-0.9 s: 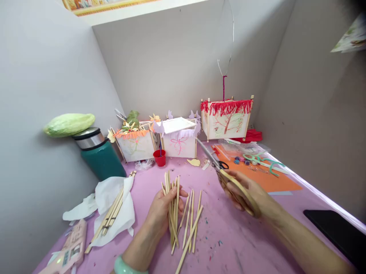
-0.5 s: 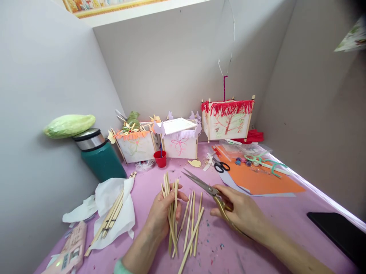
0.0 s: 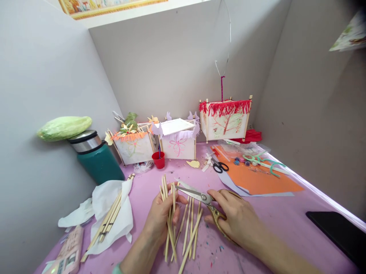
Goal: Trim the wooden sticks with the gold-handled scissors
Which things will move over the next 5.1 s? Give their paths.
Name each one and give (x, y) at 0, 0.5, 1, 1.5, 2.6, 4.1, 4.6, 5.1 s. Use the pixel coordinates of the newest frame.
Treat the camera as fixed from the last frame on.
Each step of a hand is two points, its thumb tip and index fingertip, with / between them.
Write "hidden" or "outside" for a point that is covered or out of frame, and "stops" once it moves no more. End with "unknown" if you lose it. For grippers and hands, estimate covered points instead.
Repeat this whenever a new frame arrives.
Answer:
gold-handled scissors: (209, 203) (210, 204) (210, 205) (210, 204) (210, 204) (209, 205) (216, 198) (214, 202)
left hand: (179, 190)/(178, 188) (180, 192)/(179, 190) (180, 191)/(178, 188) (180, 193)/(179, 191) (180, 193)/(180, 191) (180, 194)/(179, 197) (179, 190)/(179, 194) (179, 192)/(177, 187)
right hand: (212, 214)/(208, 195) (208, 212)/(208, 199) (206, 218)/(208, 199) (209, 209)/(212, 205) (208, 211)/(210, 205) (207, 213)/(209, 203) (212, 203)/(216, 199) (212, 206)/(213, 202)

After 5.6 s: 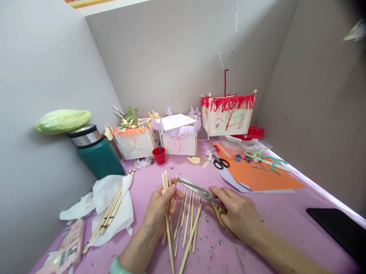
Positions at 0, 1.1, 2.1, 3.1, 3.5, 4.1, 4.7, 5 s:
right hand: (213, 204)/(210, 191) (208, 209)/(208, 194) (208, 211)/(208, 195) (213, 204)/(211, 198) (217, 200)/(212, 197) (216, 201)/(211, 197) (213, 206)/(208, 194) (215, 205)/(209, 193)

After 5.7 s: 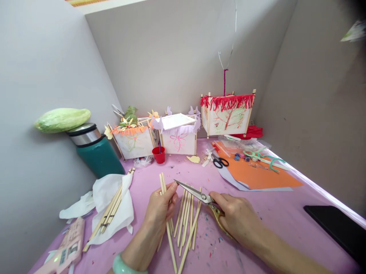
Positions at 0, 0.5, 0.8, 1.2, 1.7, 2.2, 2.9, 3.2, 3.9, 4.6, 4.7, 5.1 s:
left hand: (179, 182)/(175, 198) (180, 185)/(180, 196) (181, 183)/(179, 196) (180, 182)/(176, 197) (182, 185)/(178, 192) (182, 184)/(176, 195) (182, 183)/(180, 193) (181, 183)/(179, 196) (181, 186)/(180, 196) (182, 186)/(180, 190) (181, 186)/(180, 192) (181, 186)/(181, 195)
right hand: (218, 205)/(211, 201) (210, 207)/(208, 192) (210, 207)/(207, 192) (217, 204)/(209, 197) (209, 207)/(207, 193) (211, 205)/(211, 201) (211, 210)/(208, 193) (209, 207)/(210, 202) (209, 210)/(207, 194) (208, 208)/(209, 199) (208, 210)/(207, 196) (209, 206)/(210, 199)

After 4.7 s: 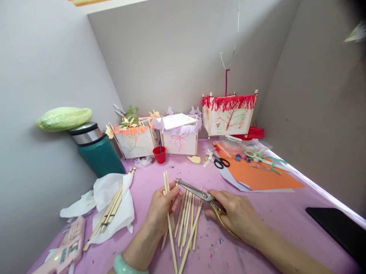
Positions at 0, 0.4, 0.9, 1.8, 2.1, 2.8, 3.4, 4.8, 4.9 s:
gold-handled scissors: (210, 201) (210, 202) (220, 191) (226, 186) (226, 186) (226, 186) (225, 190) (211, 197) (211, 197)
bundle of wooden sticks: (169, 213) (168, 213) (169, 215) (173, 212) (172, 211) (169, 203) (170, 208) (169, 213) (168, 213)
left hand: (182, 186)/(181, 192) (182, 186)/(181, 195) (180, 187)/(181, 187) (183, 186)/(182, 181) (183, 185)/(181, 182) (176, 180)/(175, 175) (176, 181)/(178, 180) stops
right hand: (209, 210)/(208, 196) (209, 207)/(211, 200) (222, 199)/(220, 183) (214, 198)/(211, 201) (222, 188)/(220, 189) (235, 177)/(237, 183) (232, 195)/(226, 184) (224, 204)/(209, 187) (224, 203)/(209, 188)

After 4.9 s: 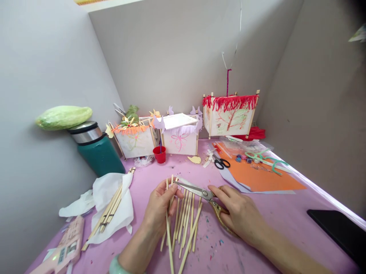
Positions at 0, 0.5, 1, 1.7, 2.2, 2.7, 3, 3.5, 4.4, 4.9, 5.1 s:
left hand: (178, 182)/(178, 183) (176, 181)/(177, 192) (177, 182)/(176, 186) (177, 183)/(176, 188) (178, 183)/(177, 189) (178, 183)/(178, 190) (177, 184)/(177, 190) (177, 184)/(177, 183) (179, 182)/(179, 198) (179, 184)/(179, 188) (180, 184)/(179, 188)
right hand: (224, 204)/(209, 189) (224, 204)/(209, 191) (223, 207)/(208, 192) (222, 208)/(209, 197) (223, 208)/(208, 194) (223, 208)/(209, 194) (223, 209)/(210, 199) (222, 201)/(212, 194) (223, 206)/(209, 193) stops

